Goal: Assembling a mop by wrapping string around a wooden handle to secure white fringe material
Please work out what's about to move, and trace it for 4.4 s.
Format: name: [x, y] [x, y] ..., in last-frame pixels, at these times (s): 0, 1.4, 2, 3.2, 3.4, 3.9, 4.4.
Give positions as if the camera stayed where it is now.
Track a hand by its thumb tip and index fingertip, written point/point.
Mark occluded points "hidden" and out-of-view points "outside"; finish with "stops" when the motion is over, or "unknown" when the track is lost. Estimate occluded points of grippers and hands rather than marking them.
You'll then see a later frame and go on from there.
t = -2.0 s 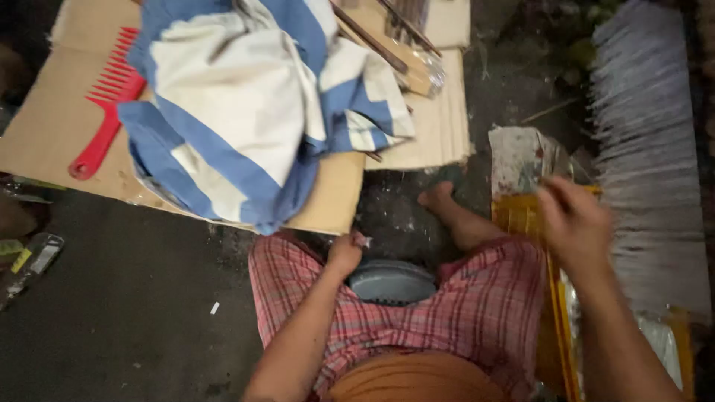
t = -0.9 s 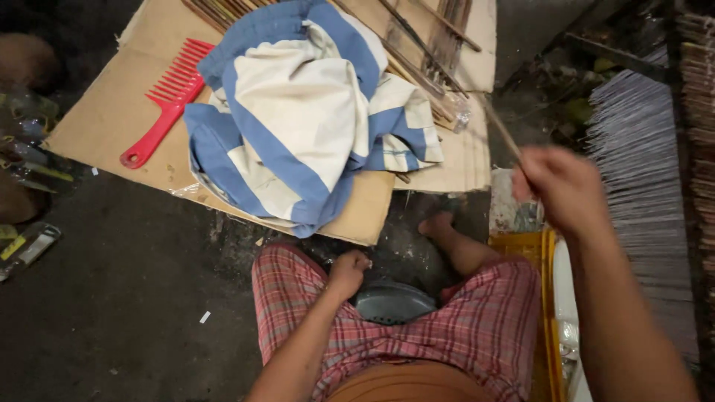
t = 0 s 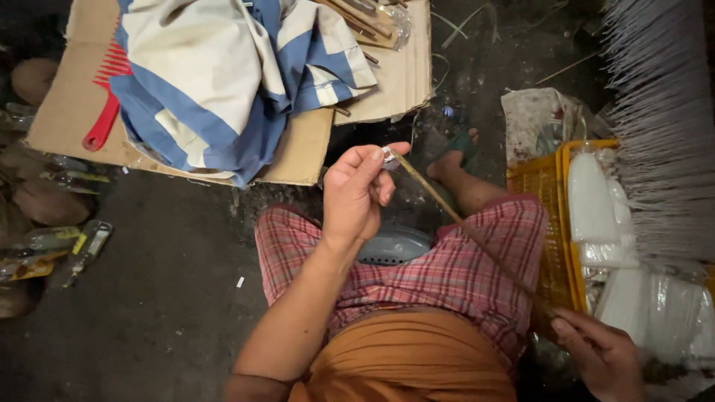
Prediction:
long thin wooden stick: [475, 234] hidden hidden [619, 119] [624, 144] [633, 145] [645, 134]
rod loaded with white string fringe: hidden [682, 213] outside [491, 224] [488, 241] [499, 242] [499, 257]
small bunch of white string loops: hidden hidden hidden hidden hidden [397, 171] [331, 162]
left hand: [379, 150]/[381, 161] [368, 253]/[380, 246] [483, 321]/[488, 318] [385, 183]/[384, 143] [413, 200]/[418, 157] [389, 163]/[389, 133] [324, 147]/[286, 119]
right hand: [558, 324]/[555, 312] outside outside [613, 286]/[616, 269] [616, 295]/[614, 279] [620, 302]/[618, 282] [619, 321]/[618, 308]

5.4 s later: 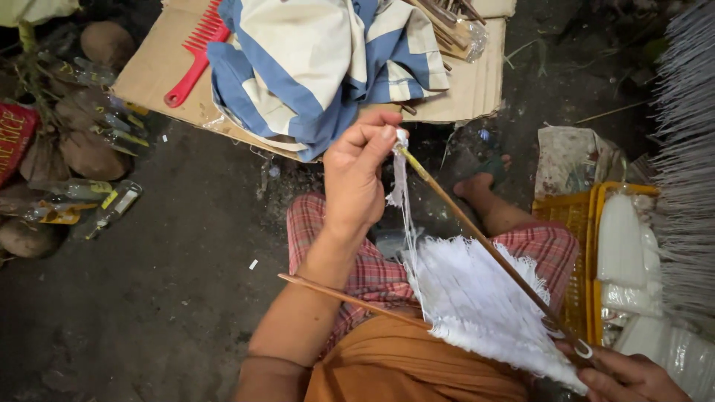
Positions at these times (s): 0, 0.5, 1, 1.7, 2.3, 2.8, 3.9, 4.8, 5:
long thin wooden stick: [497, 256] [502, 259] [508, 250] [528, 183] outside outside [654, 199] [459, 184] [445, 184]
rod loaded with white string fringe: [480, 307] [479, 307] [480, 296] [475, 281] outside outside hidden hidden hidden
small bunch of white string loops: [400, 162] [406, 166] [431, 178] [582, 275] outside outside [587, 188] [451, 198] [455, 186]
left hand: [392, 132]/[393, 138] [403, 137]/[403, 148] [413, 146]/[420, 135] [544, 280]/[549, 266] [450, 218]/[449, 218] [447, 215]/[446, 214] [548, 233]/[557, 220] [433, 192]/[412, 196] [445, 189]/[418, 196]
right hand: [584, 371]/[565, 343] [585, 374]/[563, 348] [580, 363]/[559, 351] [610, 319]/[612, 329] outside outside [581, 210]/[564, 208] [633, 160]/[620, 173] [576, 179]/[565, 159]

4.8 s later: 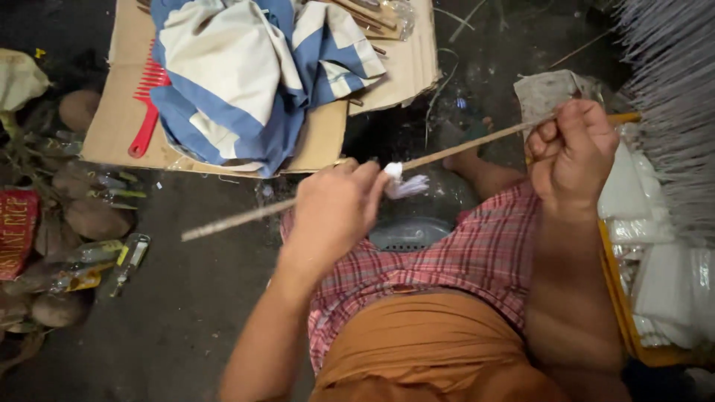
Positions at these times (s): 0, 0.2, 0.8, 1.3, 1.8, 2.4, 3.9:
long thin wooden stick: [411, 164] [394, 168] [412, 164] [398, 162] [398, 162] [390, 165] [381, 171]
left hand: [384, 178]/[366, 187] [394, 173]/[373, 186] [391, 177]/[382, 176] [396, 167]/[362, 187] [396, 168]/[365, 190] [400, 175]/[361, 193] [376, 171]/[360, 191]
right hand: [574, 98]/[567, 112] [527, 130]/[513, 113] [416, 169]/[408, 158] [422, 163]/[414, 161] [419, 165]/[418, 157] [415, 167]/[409, 166] [419, 166]/[416, 165]

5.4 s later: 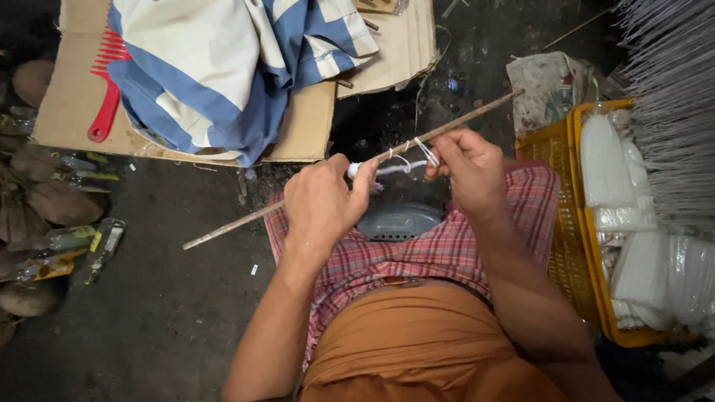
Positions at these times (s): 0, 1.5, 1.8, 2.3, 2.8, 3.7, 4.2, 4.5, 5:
long thin wooden stick: [363, 166] [364, 164] [349, 155] [362, 126] [367, 155] [407, 141] [406, 140] [420, 141] [419, 143]
small bunch of white string loops: [385, 168] [401, 174] [383, 193] [362, 158] [371, 168] [369, 176] [373, 173] stops
left hand: [371, 169]/[345, 183] [370, 164]/[347, 177] [360, 152]/[333, 176] [360, 127]/[334, 152] [376, 151]/[353, 168] [359, 167]/[339, 186] [359, 164]/[339, 186] [367, 165]/[346, 188] [364, 167]/[348, 188]
right hand: [442, 138]/[434, 141] [495, 141]/[490, 145] [469, 158]/[464, 169] [438, 160]/[434, 165] [388, 135]/[384, 145] [390, 162]/[386, 157] [398, 155]/[397, 152] [378, 175]/[381, 168] [380, 176]/[380, 169]

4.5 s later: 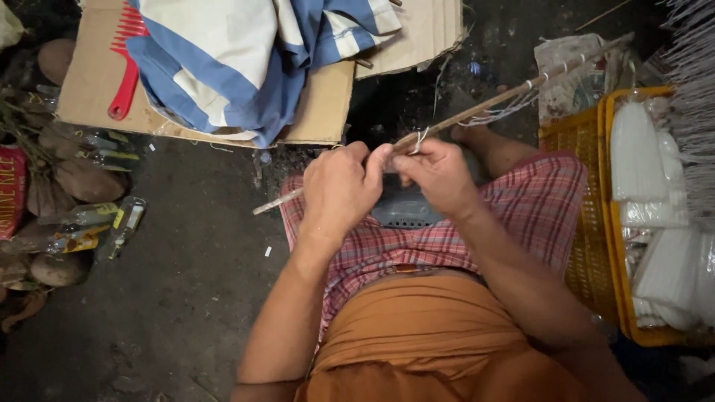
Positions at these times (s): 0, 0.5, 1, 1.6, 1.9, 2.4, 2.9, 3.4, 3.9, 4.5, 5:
long thin wooden stick: [441, 125] [440, 127] [438, 127] [426, 127] [427, 130] [440, 131] [431, 137] [433, 127] [429, 95] [419, 102] [450, 104]
small bunch of white string loops: [393, 160] [392, 162] [393, 163] [395, 162] [393, 163] [397, 158] [409, 175] [419, 156] [395, 161] [369, 149] [379, 156]
left hand: [385, 149]/[363, 171] [382, 151]/[365, 172] [380, 151]/[364, 171] [381, 152]/[360, 169] [381, 152]/[356, 168] [394, 155]/[362, 172] [396, 155]/[363, 174] [385, 148]/[355, 165] [373, 125]/[340, 151] [374, 123]/[349, 145] [376, 144]/[350, 161]
right hand: [395, 160]/[399, 152] [397, 161]/[398, 153] [395, 163]/[399, 155] [422, 147]/[420, 139] [437, 133]/[429, 136] [446, 141]/[435, 141] [491, 136]/[487, 141] [520, 122]/[514, 127] [470, 152]/[468, 162] [435, 180]/[431, 175] [426, 112]/[426, 123]

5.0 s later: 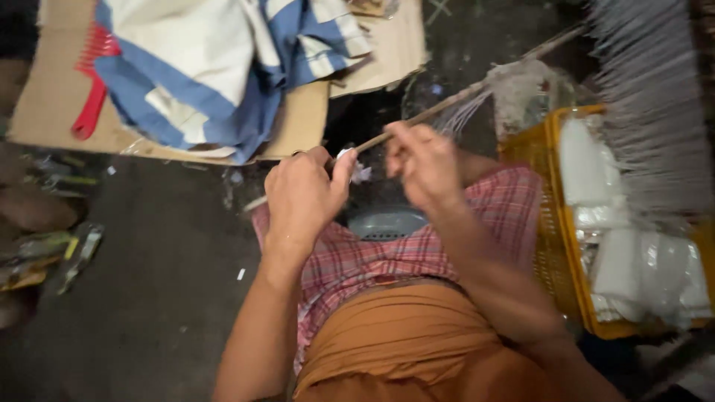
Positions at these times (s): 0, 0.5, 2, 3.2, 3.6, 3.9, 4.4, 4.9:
long thin wooden stick: [419, 118] [429, 114] [431, 118] [432, 118] [432, 119] [430, 115] [437, 125] [450, 130]
small bunch of white string loops: [355, 168] [357, 175] [365, 168] [360, 171] [358, 170] [364, 171] [367, 171] [384, 191]
left hand: [353, 156]/[328, 174] [348, 156]/[328, 181] [350, 158]/[332, 183] [346, 169]/[334, 183] [355, 163]/[328, 182] [356, 161]/[326, 181] [363, 165]/[330, 183] [380, 165]/[340, 183]
right hand: [397, 127]/[397, 137] [371, 161]/[367, 155] [390, 149]/[387, 145] [383, 155]/[380, 157] [387, 153]/[386, 154] [403, 148]/[398, 145] [408, 155]/[404, 153] [446, 156]/[441, 162]

